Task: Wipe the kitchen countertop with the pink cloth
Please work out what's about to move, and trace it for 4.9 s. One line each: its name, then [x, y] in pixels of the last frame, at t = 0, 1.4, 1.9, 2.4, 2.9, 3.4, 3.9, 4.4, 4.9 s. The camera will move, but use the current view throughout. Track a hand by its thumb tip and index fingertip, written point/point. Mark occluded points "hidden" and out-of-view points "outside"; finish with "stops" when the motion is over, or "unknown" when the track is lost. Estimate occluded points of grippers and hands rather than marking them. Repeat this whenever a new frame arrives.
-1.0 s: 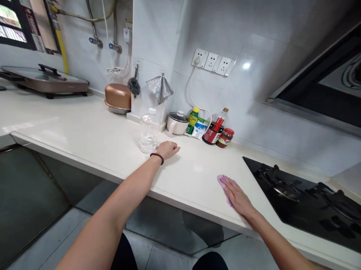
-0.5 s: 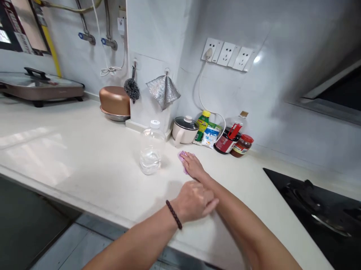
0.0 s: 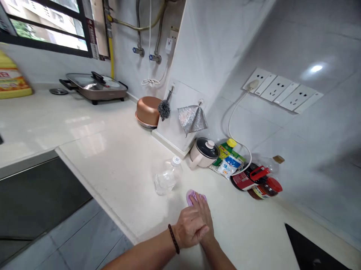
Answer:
pink cloth: [195, 198] [195, 197] [196, 193] [139, 166] [80, 138] [151, 173] [146, 169] stops
clear plastic bottle: [168, 177] [51, 158] [67, 148] [31, 126] outside [54, 115] [128, 139] [198, 185] [200, 200]
left hand: [208, 231]/[205, 235] [63, 162]/[60, 150] [73, 152]/[68, 143] [42, 128]/[37, 122] [3, 118]/outside [57, 124]/[60, 114] [123, 153]/[133, 136] [190, 206]/[199, 178] [192, 223]/[200, 188]

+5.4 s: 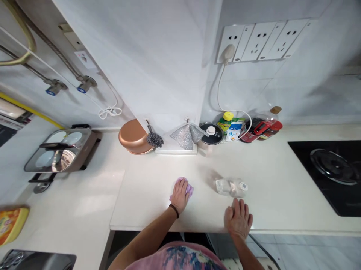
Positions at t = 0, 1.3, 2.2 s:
pink cloth: [184, 189] [178, 165] [110, 199]
left hand: [188, 193]/[189, 183] [182, 168]/[180, 161] [113, 197]/[109, 190]

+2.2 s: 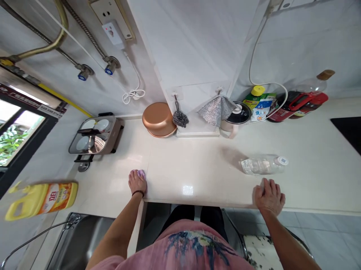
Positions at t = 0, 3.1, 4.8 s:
pink cloth: [140, 177] [131, 213] [134, 189]
left hand: [142, 175]/[137, 170] [137, 211]/[130, 205] [139, 188]/[136, 183]

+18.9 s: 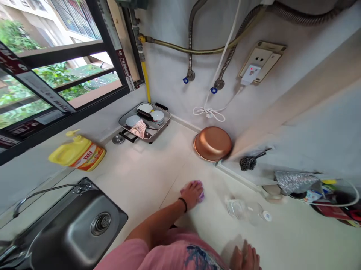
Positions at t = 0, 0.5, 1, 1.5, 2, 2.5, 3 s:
pink cloth: [197, 192] [188, 154] [215, 211] [182, 194] [201, 177] [208, 184] [217, 191]
left hand: [201, 200]/[203, 191] [193, 157]/[191, 150] [221, 222]/[225, 211] [184, 198]/[184, 188] [203, 181]/[204, 172] [211, 187]/[213, 180] [220, 197]/[223, 189]

